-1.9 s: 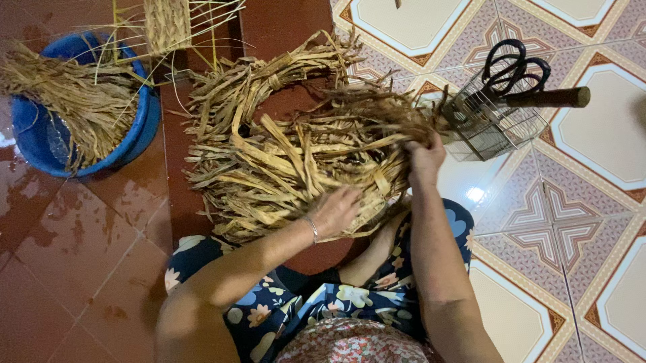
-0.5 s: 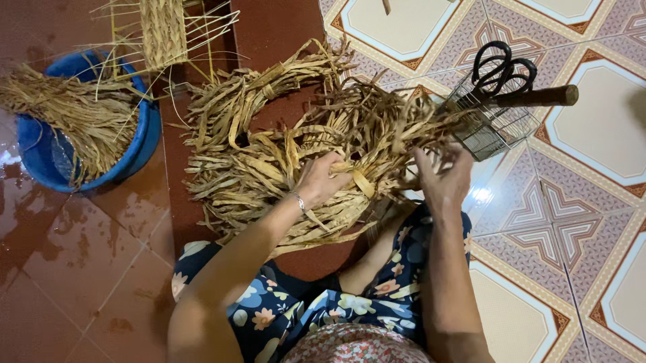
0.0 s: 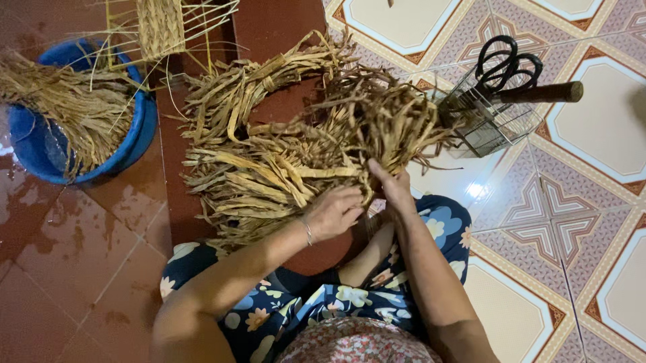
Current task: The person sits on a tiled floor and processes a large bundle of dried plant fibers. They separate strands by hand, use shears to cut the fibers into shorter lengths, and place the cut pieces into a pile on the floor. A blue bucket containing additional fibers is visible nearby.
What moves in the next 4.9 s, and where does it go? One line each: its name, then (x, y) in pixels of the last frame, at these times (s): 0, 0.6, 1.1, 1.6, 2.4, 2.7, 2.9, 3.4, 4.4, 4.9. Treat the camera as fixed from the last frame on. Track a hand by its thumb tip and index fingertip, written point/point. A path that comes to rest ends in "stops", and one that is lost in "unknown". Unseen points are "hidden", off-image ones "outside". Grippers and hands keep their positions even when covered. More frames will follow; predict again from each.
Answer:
large tied bundle of dried fibers: (343, 161) (342, 159) (344, 156) (344, 161) (340, 153) (342, 161) (340, 161) (336, 155) (326, 99) (335, 111)
wire tool basket: (487, 116) (487, 116) (487, 116) (487, 116) (487, 116) (487, 116) (487, 116) (487, 116) (491, 129) (588, 167)
large black shears: (495, 69) (495, 69) (495, 69) (495, 69) (495, 69) (495, 69) (495, 69) (495, 69) (519, 85) hidden
left hand: (363, 210)/(364, 199) (348, 183)/(349, 184) (342, 177)/(338, 178) (342, 187)/(326, 199) (345, 176)/(333, 179) (337, 137)/(327, 149) (306, 141)/(304, 127) (270, 119)/(255, 91) (301, 139)/(309, 86) (326, 149)/(315, 102)
right hand: (371, 163)/(375, 159) (394, 155)/(377, 160) (392, 157)/(383, 158) (395, 155)/(388, 151) (368, 174)/(370, 165) (371, 180)/(371, 172) (377, 176)/(377, 168) (369, 152)/(368, 152) (508, 156)/(514, 163) (598, 201)/(598, 200)

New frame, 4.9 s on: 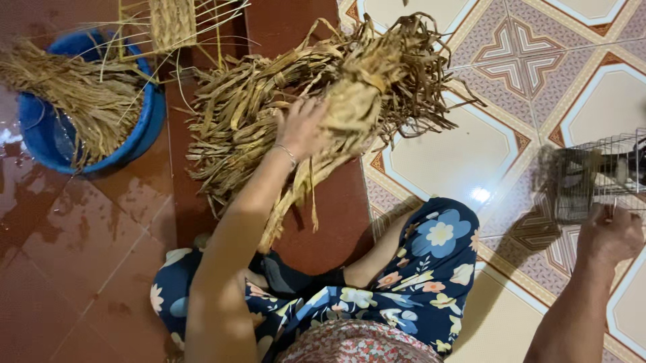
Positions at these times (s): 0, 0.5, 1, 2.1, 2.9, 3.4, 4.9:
large tied bundle of dried fibers: (348, 106) (337, 121) (331, 112) (359, 90) (213, 74) (237, 48) (301, 151)
wire tool basket: (598, 182) (585, 178) (579, 177) stops
left hand: (337, 143)/(329, 96) (279, 149)/(281, 138) (253, 171)/(257, 165) (380, 120)/(335, 77) (190, 52)/(182, 43) outside (343, 167)/(342, 163)
right hand: (605, 215)/(605, 214) (546, 198)/(550, 192) (296, 145)/(293, 133) (389, 115)/(365, 113) (378, 134)/(372, 137) (447, 130)/(441, 129) (391, 136)/(393, 154)

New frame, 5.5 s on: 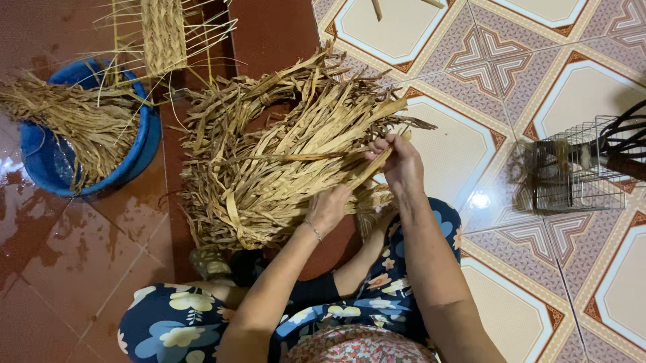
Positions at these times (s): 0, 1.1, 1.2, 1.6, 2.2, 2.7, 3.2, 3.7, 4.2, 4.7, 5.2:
handful of dried fiber strands: (371, 167) (364, 214) (361, 216) (352, 207) (367, 203) (380, 198) (372, 196) (371, 201) (409, 221) (396, 223) (378, 202)
left hand: (348, 192)/(346, 191) (299, 184)/(298, 177) (311, 169)/(310, 163) (338, 166)/(339, 171) (307, 240)/(301, 246) (331, 172)/(326, 163) (343, 173)/(344, 178) (327, 241)/(320, 245) (308, 251)/(304, 240) (356, 187)/(352, 183) (363, 189)/(365, 186)
right hand: (400, 135)/(388, 138) (418, 135)/(400, 143) (395, 140)/(381, 148) (360, 149)/(350, 154) (451, 137)/(450, 150) (414, 131)/(412, 134) (418, 132)/(400, 130) (432, 136)/(431, 141) (478, 139)/(468, 152) (423, 148)/(417, 154) (384, 151)/(372, 154)

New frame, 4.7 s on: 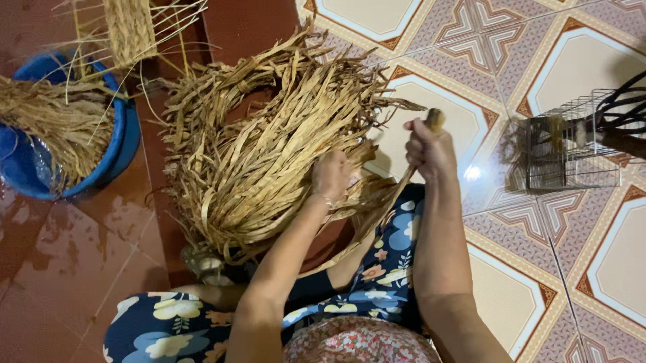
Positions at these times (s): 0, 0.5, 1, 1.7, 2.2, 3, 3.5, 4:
handful of dried fiber strands: (389, 202) (369, 181) (377, 191) (347, 211) (365, 212) (358, 206) (347, 193) (375, 199)
left hand: (347, 165)/(343, 161) (354, 168)/(356, 165) (285, 236)/(282, 237) (319, 212)/(312, 175) (268, 279)/(276, 242) (293, 146)/(292, 149) (333, 188)/(334, 191) (314, 187)/(306, 193)
right hand: (415, 121)/(409, 128) (373, 127)/(361, 131) (503, 118)/(488, 130) (327, 162)/(328, 163) (425, 122)/(416, 129) (373, 133)/(363, 136) (373, 130)/(364, 138) (415, 118)/(408, 137)

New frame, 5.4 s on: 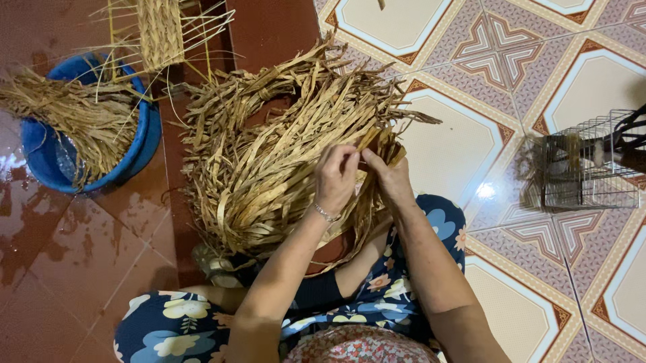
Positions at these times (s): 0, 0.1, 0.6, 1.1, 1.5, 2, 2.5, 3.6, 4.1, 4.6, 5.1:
handful of dried fiber strands: (365, 202) (367, 202) (388, 202) (377, 203) (380, 199) (383, 204) (373, 201) hidden hidden (387, 99) (202, 103)
left hand: (355, 154)/(355, 152) (361, 156)/(360, 154) (354, 181)/(347, 172) (362, 162)/(361, 159) (378, 169)/(374, 170) (328, 167)/(324, 158) (346, 168)/(345, 164) (311, 187)/(299, 160) (277, 218)/(267, 179) (430, 152)/(377, 27) (211, 77)/(237, 97)
right hand: (366, 150)/(365, 142) (367, 147)/(364, 140) (463, 132)/(449, 143) (388, 151)/(396, 142) (391, 148)/(391, 140) (414, 135)/(419, 145) (387, 142)/(380, 138) unknown

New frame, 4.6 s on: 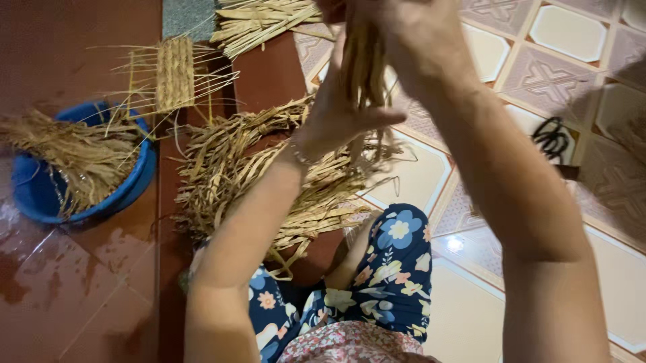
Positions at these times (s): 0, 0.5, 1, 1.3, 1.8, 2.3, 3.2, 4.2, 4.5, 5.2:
handful of dried fiber strands: (365, 71) (240, 102) (302, 164) (320, 178) (346, 172) (340, 158) (326, 138) (340, 143) (354, 146) (355, 146)
large black shears: (548, 139) (548, 139) (548, 139) (548, 139) (548, 139) (556, 118) (588, 105) (422, 178) (439, 182) (429, 176)
left hand: (394, 116)/(358, 47) (254, 79)/(268, 94) (255, 162)/(282, 160) (348, 180)/(357, 195) (363, 177)/(363, 158) (352, 151)/(347, 169) (337, 133)/(332, 146) (353, 150)/(352, 153) (366, 153)/(366, 156) (362, 152)/(351, 165)
right hand: outside (320, 173)/(315, 134) (378, 140)/(372, 135) (376, 157)/(372, 154) (390, 157)/(392, 153) (534, 136)/(533, 135) (509, 156)/(520, 152) (420, 197)/(401, 191) (440, 193)/(415, 193) (434, 187)/(400, 181)

